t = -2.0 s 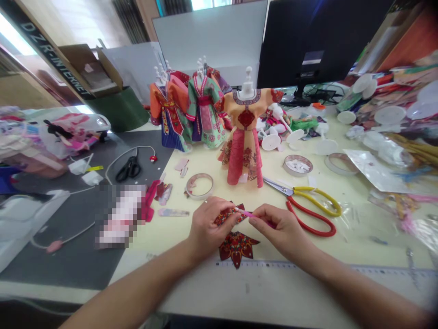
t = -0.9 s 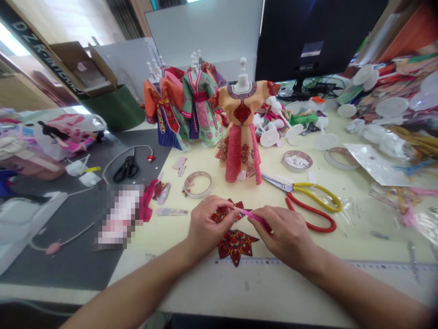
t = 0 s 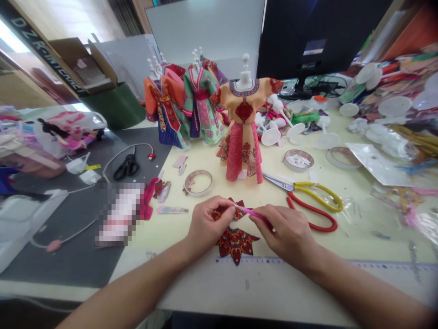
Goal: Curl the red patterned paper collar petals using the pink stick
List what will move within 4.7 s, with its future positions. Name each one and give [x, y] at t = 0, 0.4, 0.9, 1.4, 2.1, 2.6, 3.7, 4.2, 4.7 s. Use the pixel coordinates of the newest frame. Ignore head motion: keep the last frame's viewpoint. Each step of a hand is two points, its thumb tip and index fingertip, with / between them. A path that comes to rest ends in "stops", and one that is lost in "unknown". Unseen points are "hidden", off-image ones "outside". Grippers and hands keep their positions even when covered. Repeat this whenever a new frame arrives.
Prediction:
pink stick tool: [254, 214] [254, 213] [251, 213] [251, 213] [249, 212] [248, 212] [257, 216] [255, 210] [265, 197]
right hand: [255, 217]/[255, 217] [258, 215]/[256, 215] [261, 216]/[255, 214] [255, 217]/[252, 214] [253, 217]/[251, 216] [253, 218]/[250, 219] [257, 212]/[260, 231] [257, 208]/[257, 224] [265, 198]/[260, 207]

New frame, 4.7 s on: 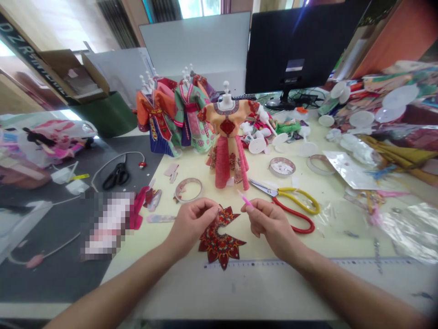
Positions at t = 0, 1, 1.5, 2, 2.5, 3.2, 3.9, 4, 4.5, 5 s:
pink stick tool: [248, 204] [309, 165] [258, 193] [256, 207] [254, 209] [248, 211] [245, 217] stops
white tape roll: [189, 190] [189, 190] [189, 190] [189, 190] [183, 185] [170, 177] [190, 185] stops
left hand: [220, 207]/[220, 214] [275, 171]/[284, 171] [201, 202]/[202, 202] [168, 190]/[171, 188] [182, 193]/[184, 193] [170, 184]/[172, 181] [188, 197]/[195, 193] [182, 194]/[189, 187] [151, 200]/[160, 204] [156, 205]/[167, 208]
right hand: [248, 204]/[245, 212] [305, 172]/[298, 174] [263, 198]/[256, 195] [252, 211]/[249, 208] [250, 213]/[241, 203] [246, 218]/[237, 207] [244, 222]/[233, 216] [243, 223]/[233, 217] [246, 224]/[235, 216] [246, 222]/[236, 215]

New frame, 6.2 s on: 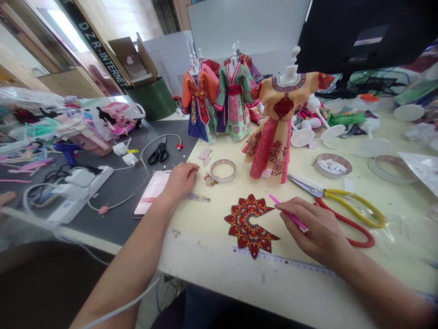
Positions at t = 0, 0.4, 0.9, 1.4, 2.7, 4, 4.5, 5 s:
pink stick tool: [288, 212] [288, 212] [288, 212] [288, 212] [284, 217] [288, 221] stops
left hand: [194, 172]/[200, 170] [196, 172]/[203, 160] [197, 174]/[206, 161] [198, 174]/[206, 160] [221, 182]/[221, 168] [256, 200]/[257, 186] stops
right hand: [284, 219]/[274, 208] [285, 219]/[274, 208] [284, 218]/[274, 208] [285, 219]/[274, 208] [282, 224]/[269, 212] [288, 228]/[283, 222] stops

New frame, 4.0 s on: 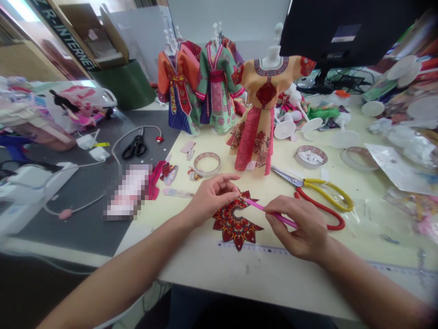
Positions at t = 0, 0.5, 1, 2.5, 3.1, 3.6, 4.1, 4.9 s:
pink stick tool: [270, 212] [270, 212] [269, 213] [273, 210] [279, 188] [278, 220] [277, 225] [268, 224]
left hand: [239, 193]/[240, 179] [239, 193]/[240, 179] [239, 194]/[241, 180] [238, 193]/[239, 179] [232, 195]/[232, 197] [231, 219]/[231, 219] [242, 227]/[240, 233] [227, 220]/[228, 223]
right hand: [270, 219]/[265, 213] [270, 219]/[266, 214] [270, 219]/[265, 214] [274, 216]/[269, 213] [279, 189]/[278, 187] [278, 218]/[280, 222] [277, 222]/[281, 227] [270, 223]/[270, 224]

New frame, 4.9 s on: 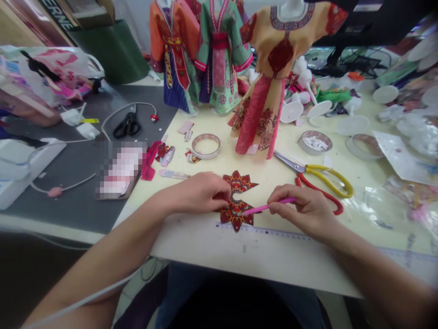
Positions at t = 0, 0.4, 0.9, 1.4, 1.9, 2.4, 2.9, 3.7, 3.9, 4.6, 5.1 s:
pink stick tool: [268, 207] [255, 213] [249, 214] [251, 214] [250, 214] [250, 217] [246, 226] [246, 228] [246, 229] [251, 224] [255, 210]
left hand: [226, 202]/[226, 205] [220, 211]/[221, 217] [221, 214]/[220, 218] [220, 214]/[220, 218] [221, 216]/[218, 218] [223, 217]/[217, 217] [223, 219]/[217, 216] [226, 221]/[219, 214] [227, 222]/[219, 215] [234, 207]/[223, 208] [157, 104]/[160, 117]
right hand: [270, 205]/[270, 207] [258, 215]/[255, 214] [253, 216]/[250, 215] [251, 216]/[249, 216] [251, 216]/[249, 216] [254, 218]/[251, 218] [262, 231]/[257, 231] [263, 232]/[258, 233] [262, 232]/[257, 233] [267, 225]/[261, 226] [268, 213]/[262, 211]

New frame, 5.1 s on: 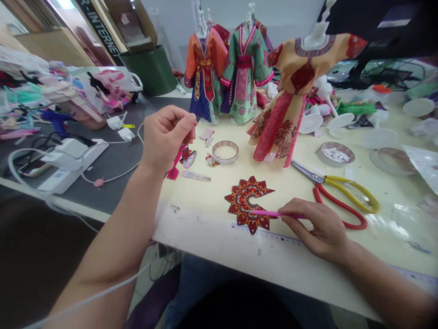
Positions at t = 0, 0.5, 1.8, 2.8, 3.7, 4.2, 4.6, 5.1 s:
pink stick tool: [272, 214] [271, 207] [224, 189] [264, 205] [264, 209] [263, 209] [263, 209] [266, 209]
left hand: [195, 115]/[195, 125] [207, 158]/[206, 161] [216, 158]/[215, 161] [235, 201]/[236, 204] [240, 211]/[238, 215] [244, 215]/[238, 215] stops
right hand: [285, 218]/[279, 215] [284, 215]/[275, 209] [235, 192]/[229, 191] [275, 199]/[275, 205] [273, 202]/[275, 210] [273, 202]/[274, 210] [273, 203]/[275, 211] [276, 200]/[281, 211]

